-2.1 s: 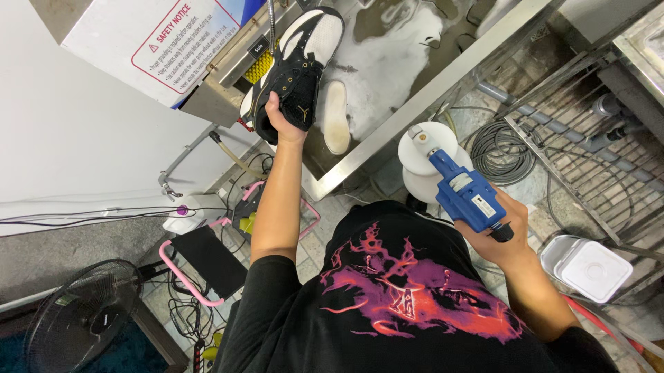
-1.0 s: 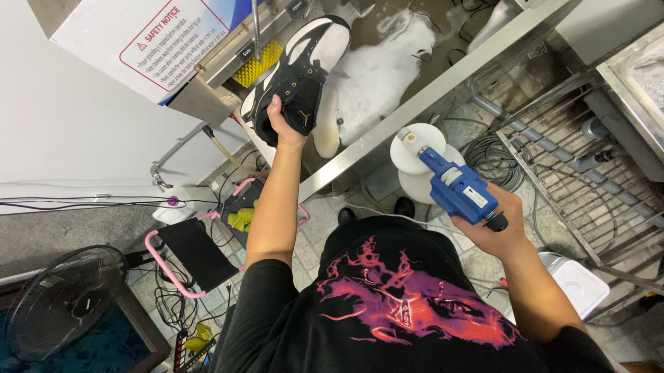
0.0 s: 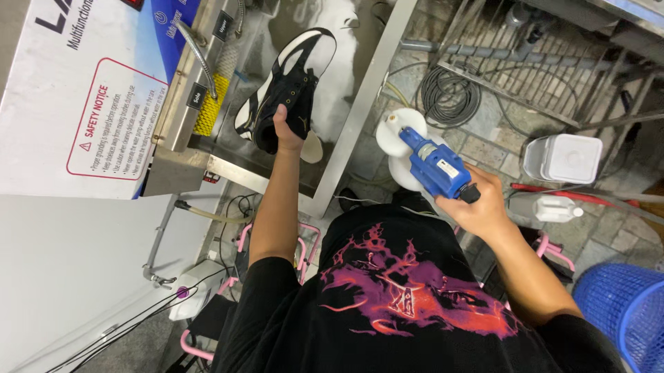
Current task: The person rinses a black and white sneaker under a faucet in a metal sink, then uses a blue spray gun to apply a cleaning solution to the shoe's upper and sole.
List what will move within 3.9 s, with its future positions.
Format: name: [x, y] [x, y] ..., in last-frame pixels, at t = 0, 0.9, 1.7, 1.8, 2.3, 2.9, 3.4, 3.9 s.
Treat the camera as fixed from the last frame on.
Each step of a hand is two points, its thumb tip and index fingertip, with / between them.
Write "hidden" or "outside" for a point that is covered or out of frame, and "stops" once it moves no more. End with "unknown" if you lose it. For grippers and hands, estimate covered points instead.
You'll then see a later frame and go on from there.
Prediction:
black and white sneaker: [287, 88] [287, 71] [279, 68] [276, 69] [273, 73] stops
blue spray gun with white bottle: [431, 164] [466, 128] [453, 133] [451, 131] [449, 133] [446, 135] stops
left hand: [279, 100]/[300, 78] [287, 78]/[298, 51] [239, 96]/[263, 65] [237, 99]/[261, 67] [232, 101]/[255, 69] [228, 100]/[254, 69] stops
right hand: [439, 196]/[444, 174] [469, 165]/[471, 147] [463, 166]/[461, 143] [463, 159]/[464, 138] [463, 163]/[462, 143] [459, 166]/[458, 145] [464, 166]/[460, 143] [463, 169]/[462, 149]

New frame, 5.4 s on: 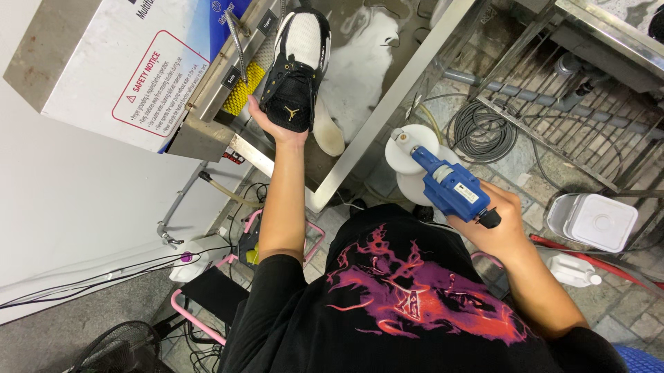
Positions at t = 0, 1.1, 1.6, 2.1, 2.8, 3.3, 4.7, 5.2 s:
black and white sneaker: [295, 70] [294, 69] [297, 72] [299, 73] [302, 75] [302, 75] [295, 82] [284, 80]
blue spray gun with white bottle: [444, 182] [451, 177] [447, 177] [450, 176] [452, 172] [448, 171] [450, 170] [451, 165]
left hand: [248, 96]/[281, 68] [246, 95]/[280, 66] [251, 97]/[281, 72] [254, 97]/[280, 73] [259, 99]/[282, 74] [261, 97]/[283, 72] [282, 102]/[304, 77] [296, 98]/[302, 77]
right hand: [449, 216]/[454, 191] [458, 210]/[459, 190] [455, 209]/[457, 188] [454, 209]/[456, 188] [455, 205]/[457, 183] [453, 204]/[456, 185] [454, 203]/[458, 177] [456, 201]/[463, 179]

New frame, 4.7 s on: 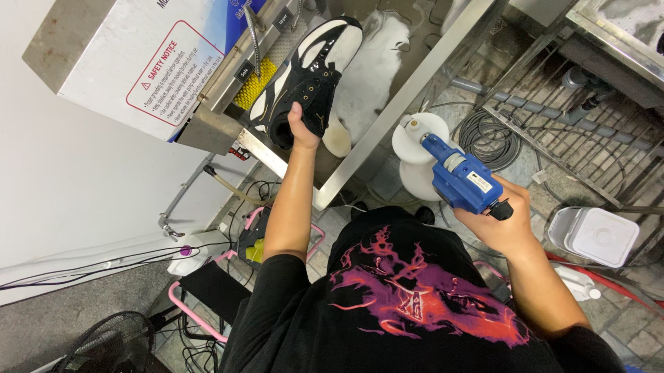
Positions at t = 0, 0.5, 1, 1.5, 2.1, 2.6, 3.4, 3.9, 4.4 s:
blue spray gun with white bottle: [454, 173] [456, 169] [455, 185] [455, 178] [458, 176] [471, 166] [471, 158] stops
left hand: [292, 99]/[315, 76] [305, 97]/[313, 76] [310, 109]/[313, 82] [309, 109]/[314, 83] [308, 110]/[313, 84] [310, 110]/[316, 85] [307, 111]/[313, 81] [283, 105]/[300, 79] [271, 103]/[285, 75]
right hand: [457, 206]/[462, 180] [459, 204]/[467, 183] [460, 219]/[464, 194] [457, 211]/[463, 189] [459, 209]/[463, 185] [459, 202]/[468, 187] [461, 194]/[469, 179] stops

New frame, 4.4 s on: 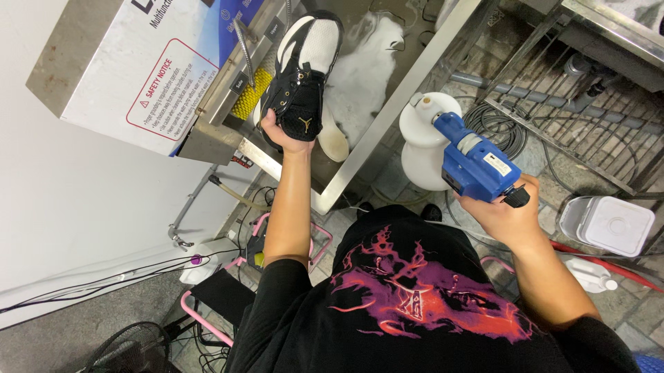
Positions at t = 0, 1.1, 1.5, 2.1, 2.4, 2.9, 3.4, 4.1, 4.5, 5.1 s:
blue spray gun with white bottle: [467, 155] [451, 166] [456, 163] [457, 163] [456, 158] [447, 173] [448, 184] [450, 182] [453, 177] [456, 177]
left hand: [267, 111]/[280, 83] [268, 108]/[285, 82] [265, 107]/[284, 81] [264, 106]/[285, 79] [253, 102]/[283, 74] [253, 100]/[289, 72] [253, 100]/[288, 72] [253, 100]/[289, 71] [257, 99]/[291, 72] [261, 99]/[293, 72]
right hand: [459, 194]/[466, 175] [450, 202]/[453, 182] [454, 200]/[459, 180] [453, 201]/[458, 182] [455, 195]/[462, 177] [454, 208]/[460, 179] [455, 217]/[458, 194] [455, 216]/[459, 191] [458, 211]/[461, 188] [459, 211]/[462, 191]

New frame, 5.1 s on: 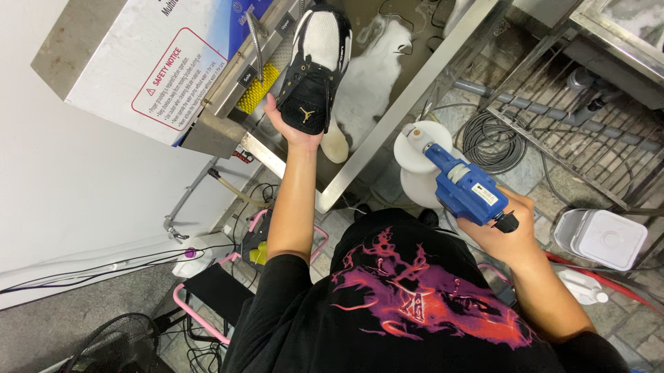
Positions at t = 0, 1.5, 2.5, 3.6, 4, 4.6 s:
blue spray gun with white bottle: [458, 182] [468, 171] [473, 166] [469, 164] [465, 167] [484, 156]
left hand: [267, 95]/[300, 70] [271, 93]/[306, 69] [289, 95]/[310, 73] [302, 96]/[324, 76] [308, 98]/[327, 78] [307, 101]/[323, 79]
right hand: [460, 216]/[463, 196] [458, 210]/[465, 188] [461, 207]/[469, 184] [461, 202]/[468, 184] [459, 204]/[466, 189] [472, 196]/[479, 174]

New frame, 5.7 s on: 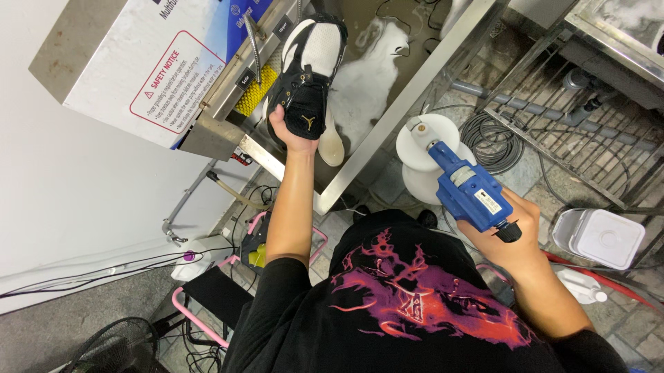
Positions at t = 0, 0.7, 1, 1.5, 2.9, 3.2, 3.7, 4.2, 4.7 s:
blue spray gun with white bottle: [462, 183] [470, 173] [468, 171] [467, 169] [475, 168] [476, 170] [463, 180] [465, 179] [457, 177]
left hand: [277, 106]/[294, 80] [291, 109]/[308, 86] [295, 110]/[309, 85] [298, 110]/[312, 86] [284, 100]/[301, 75] [279, 98]/[301, 72] [270, 94]/[301, 69] [266, 95]/[301, 70] [257, 98]/[293, 70]
right hand: [460, 218]/[466, 188] [467, 207]/[473, 188] [465, 207]/[471, 185] [466, 206]/[472, 183] [465, 204]/[474, 185] [465, 207]/[474, 187] [463, 216]/[466, 197] stops

